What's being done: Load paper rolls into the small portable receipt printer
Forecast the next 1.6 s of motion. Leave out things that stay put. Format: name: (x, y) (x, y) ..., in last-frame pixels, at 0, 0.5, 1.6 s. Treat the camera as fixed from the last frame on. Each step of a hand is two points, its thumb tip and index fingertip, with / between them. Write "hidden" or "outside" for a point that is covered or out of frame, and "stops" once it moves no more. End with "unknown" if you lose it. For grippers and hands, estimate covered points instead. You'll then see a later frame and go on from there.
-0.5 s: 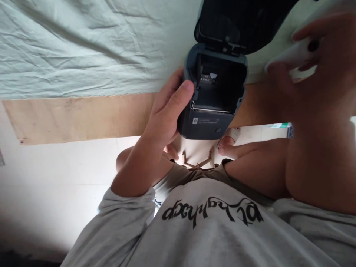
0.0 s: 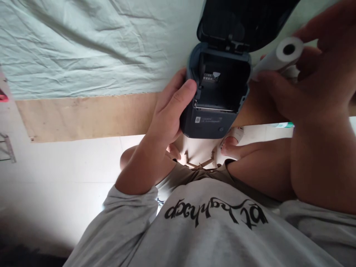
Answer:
dark portable receipt printer: (217, 89) (212, 95) (216, 88)
white paper roll with narrow core: (278, 58) (227, 70) (218, 96)
left hand: (196, 73)/(210, 75) (200, 88)/(203, 70) (208, 125)/(194, 51)
right hand: (272, 72)/(309, 18) (228, 96)/(234, 67) unknown

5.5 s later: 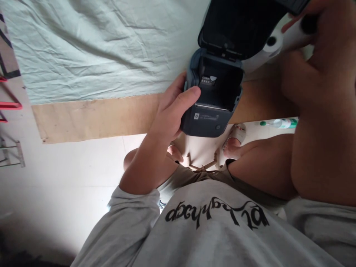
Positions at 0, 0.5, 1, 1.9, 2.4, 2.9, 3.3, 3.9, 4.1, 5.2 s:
dark portable receipt printer: (213, 90) (214, 92) (214, 92) (213, 92) (217, 92) (210, 89) (215, 80) (210, 80) (211, 80) (213, 90)
white paper roll with wide black core: (299, 32) (267, 51) (230, 72) (217, 94) (216, 117) (209, 113) (215, 113) (205, 110) (206, 111) hidden
left hand: (199, 81)/(207, 78) (198, 82)/(206, 78) (200, 81)/(207, 75) (209, 114)/(198, 57) (210, 120)/(199, 60) (203, 91)/(202, 74) (187, 77)/(202, 54) (174, 66)/(195, 71) (177, 67)/(200, 76) (196, 79)/(212, 80)

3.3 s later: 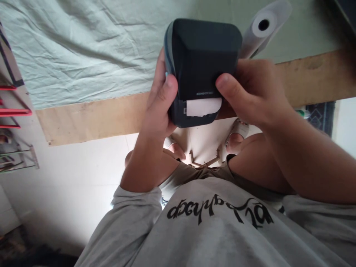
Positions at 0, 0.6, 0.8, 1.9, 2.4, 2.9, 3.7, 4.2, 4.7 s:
dark portable receipt printer: (201, 73) (199, 73) (200, 73) (201, 84) stops
white paper roll with narrow core: (256, 33) (256, 33) (256, 33) (256, 33) (256, 33) (256, 33) (250, 57) (250, 65) (255, 64)
white paper roll with wide black core: (203, 107) (196, 105) (196, 106) hidden hidden hidden (312, 13) stops
left hand: (171, 71)/(187, 46) (160, 61)/(182, 65) (163, 62)/(186, 70) (182, 73)/(200, 72) (182, 74)/(199, 71) (183, 76)/(195, 68) (182, 76)/(194, 70) (184, 74)/(195, 70) (183, 73)/(196, 71)

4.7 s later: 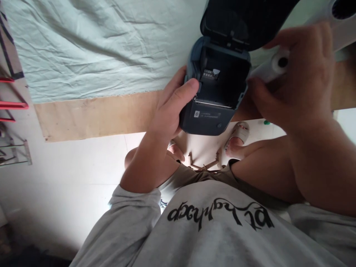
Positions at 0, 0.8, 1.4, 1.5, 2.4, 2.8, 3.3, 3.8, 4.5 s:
dark portable receipt printer: (216, 86) (213, 85) (214, 85) (213, 85) (217, 78) (211, 81) (213, 80) (217, 86) (217, 87)
white paper roll with narrow core: (271, 67) (223, 77) (216, 91) (215, 91) (212, 112) (206, 109) (205, 110) (220, 87) (239, 77)
left hand: (197, 73)/(208, 72) (205, 83)/(209, 64) (210, 115)/(196, 40) (209, 116)/(194, 42) (192, 75)/(198, 33) (176, 63)/(208, 64) (179, 60)/(205, 60) (201, 76)/(215, 78) (200, 74)/(212, 72)
right hand: (255, 88)/(266, 44) (228, 94)/(224, 86) unknown

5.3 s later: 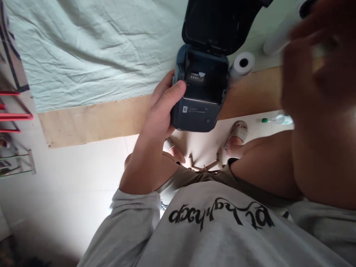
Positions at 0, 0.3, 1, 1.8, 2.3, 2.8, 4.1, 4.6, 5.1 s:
white paper roll with wide black core: (286, 30) (285, 32) (281, 37) (284, 41) (281, 43) (243, 61) (200, 91) (204, 97) (198, 116)
left hand: (183, 75)/(196, 74) (184, 77)/(197, 75) (185, 78)/(196, 73) (185, 78)/(199, 76) (184, 81)/(197, 74) (189, 83)/(198, 74) (196, 103)/(191, 63) (195, 111)/(186, 55) (195, 95)/(188, 65)

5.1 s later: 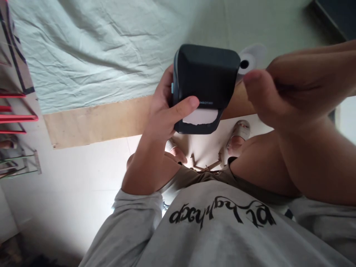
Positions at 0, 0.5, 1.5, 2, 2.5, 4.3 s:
dark portable receipt printer: (204, 88) (202, 86) (195, 79) (198, 79) (200, 82) (204, 86)
white paper roll with wide black core: (200, 116) (198, 114) (195, 106) (195, 106) (201, 82) (290, 33)
left hand: (197, 95)/(190, 65) (192, 92)/(189, 68) (160, 67)/(190, 66) (162, 65)/(186, 66) (174, 68)/(191, 66) (179, 71)/(196, 67)

